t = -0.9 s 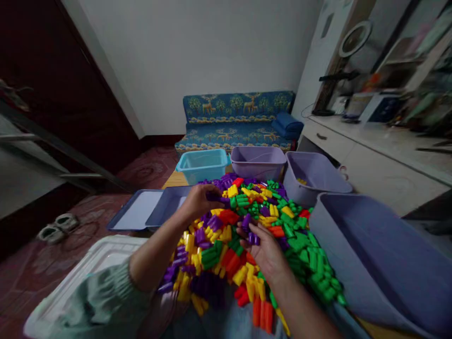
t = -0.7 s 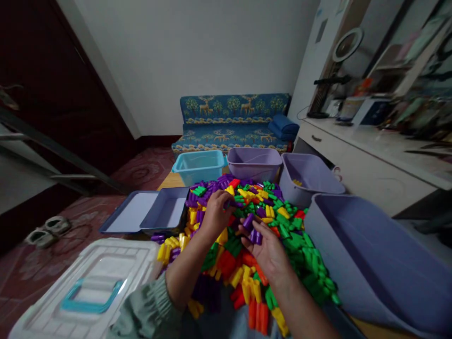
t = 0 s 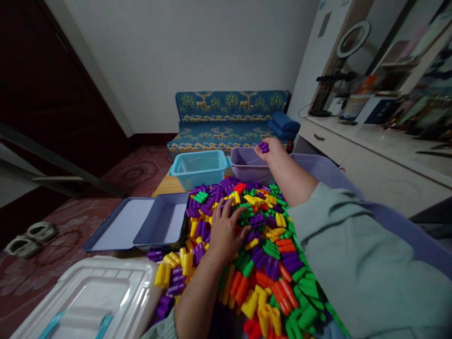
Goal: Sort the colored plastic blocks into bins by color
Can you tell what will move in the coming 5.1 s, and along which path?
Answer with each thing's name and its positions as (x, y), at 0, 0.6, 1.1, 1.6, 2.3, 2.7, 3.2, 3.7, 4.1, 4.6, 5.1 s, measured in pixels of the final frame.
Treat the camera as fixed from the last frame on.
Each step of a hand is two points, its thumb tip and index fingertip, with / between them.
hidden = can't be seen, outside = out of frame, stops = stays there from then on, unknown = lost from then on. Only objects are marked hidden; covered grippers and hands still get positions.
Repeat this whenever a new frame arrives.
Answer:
left hand: (248, 226)/(246, 209) (247, 227)/(246, 210) (247, 227)/(246, 211) (247, 227)/(245, 213) (246, 226)/(245, 214) (246, 226)/(245, 213) (230, 255)/(236, 249) (232, 318)/(234, 301) (229, 316)/(231, 298) stops
right hand: (261, 140)/(264, 139) (260, 149)/(265, 146) (268, 185)/(269, 180) (271, 234)/(267, 229) (269, 235)/(264, 231) (269, 235)/(264, 232) (279, 259)/(271, 253) (275, 308)/(258, 299) outside/(246, 326) (265, 317)/(255, 322) outside/(252, 335)

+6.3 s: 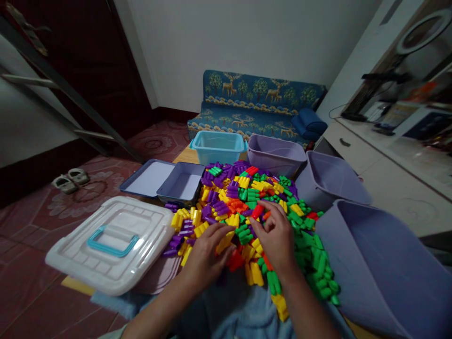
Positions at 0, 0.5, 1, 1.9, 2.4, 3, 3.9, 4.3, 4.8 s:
red block: (257, 212) (232, 217) (185, 182) (185, 188) stops
handful of mixed-color blocks: hidden hidden hidden (236, 254) (228, 261) (239, 223) hidden hidden hidden
handful of mostly purple blocks: hidden hidden hidden hidden hidden hidden (213, 268) (216, 265) (248, 212)
left hand: (233, 246)/(237, 230) (236, 221)/(235, 209) (185, 186)/(182, 181) (227, 261)/(238, 237) (218, 265)/(232, 235) (232, 224)/(249, 205) (196, 277)/(215, 241) (202, 278)/(219, 238) (242, 220)/(255, 191)
right hand: (255, 217)/(257, 203) (237, 229)/(234, 206) (200, 209)/(207, 181) (253, 251)/(246, 234) (240, 269)/(228, 242) (248, 230)/(237, 210) (228, 280)/(217, 242) (227, 277)/(219, 237) (259, 217)/(252, 191)

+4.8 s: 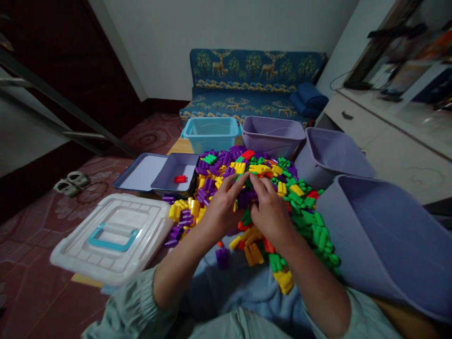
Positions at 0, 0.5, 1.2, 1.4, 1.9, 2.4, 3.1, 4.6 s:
bunch of orange blocks: hidden hidden hidden hidden hidden (276, 200) (267, 206) (259, 205)
left hand: (239, 205)/(250, 175) (229, 186)/(243, 178) (231, 195)/(237, 189) (235, 195)/(242, 184) (237, 197)/(244, 185) (233, 193)/(234, 191) (232, 196)/(234, 188) (254, 211)/(255, 193)
right hand: (257, 201)/(247, 175) (253, 195)/(250, 182) (250, 212)/(248, 197) (275, 195)/(276, 178) (274, 207)/(268, 195) (278, 198)/(278, 197) (266, 206)/(266, 201) (256, 213)/(257, 199)

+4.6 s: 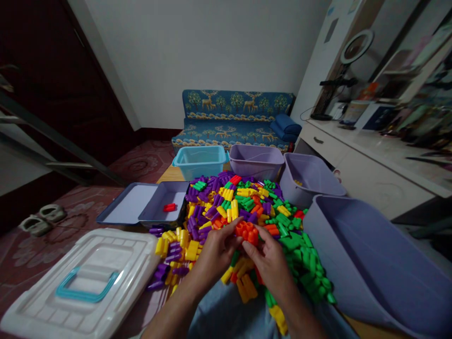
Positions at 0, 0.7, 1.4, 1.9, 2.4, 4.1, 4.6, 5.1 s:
bunch of orange blocks: (247, 232) (248, 231) (245, 231) (246, 232) (253, 184) hidden (225, 159) (234, 166)
left hand: (243, 238)/(243, 219) (244, 235)/(247, 222) (242, 234)/(246, 223) (242, 235)/(247, 225) (248, 190)/(252, 181) (219, 168)/(218, 160) (215, 178)/(217, 169) (217, 170)/(216, 162)
right hand: (244, 240)/(245, 225) (247, 236)/(245, 221) (247, 236)/(245, 220) (247, 237)/(244, 223) (250, 190)/(249, 177) unknown

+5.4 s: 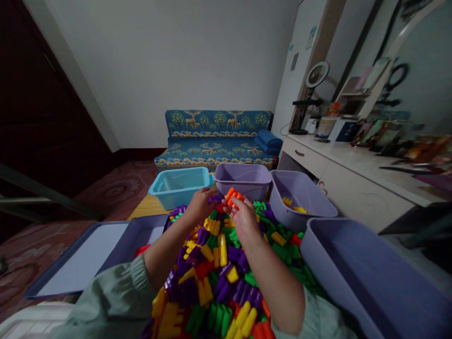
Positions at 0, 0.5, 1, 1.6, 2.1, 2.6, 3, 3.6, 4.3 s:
bunch of orange blocks: (233, 198) (254, 226) (370, 270) hidden hidden hidden hidden hidden hidden
left hand: (215, 200)/(218, 191) (237, 251)/(243, 233) (235, 275)/(242, 257) (215, 299)/(223, 279) (219, 304)/(222, 279) (218, 303)/(221, 278) (220, 301)/(223, 276) (193, 203)/(194, 183) (192, 203)/(196, 188)
right hand: (231, 196)/(234, 195) (251, 229)/(253, 223) (363, 254)/(344, 249) (308, 259)/(296, 256) (243, 275)/(241, 270) (240, 250)/(238, 244) (243, 245)/(241, 230) (242, 250)/(237, 236) (242, 250)/(237, 236)

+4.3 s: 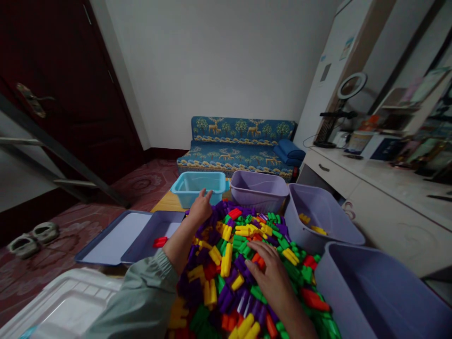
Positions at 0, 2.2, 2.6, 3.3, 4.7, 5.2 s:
bunch of green blocks: hidden (261, 248) (236, 219) (210, 189) hidden hidden
left hand: (207, 205)/(212, 192) (237, 272)/(237, 252) (238, 272)/(238, 252) (238, 274)/(238, 255) (237, 270)/(239, 252) (237, 270)/(238, 252)
right hand: (250, 259)/(247, 245) (261, 245)/(265, 244) unknown

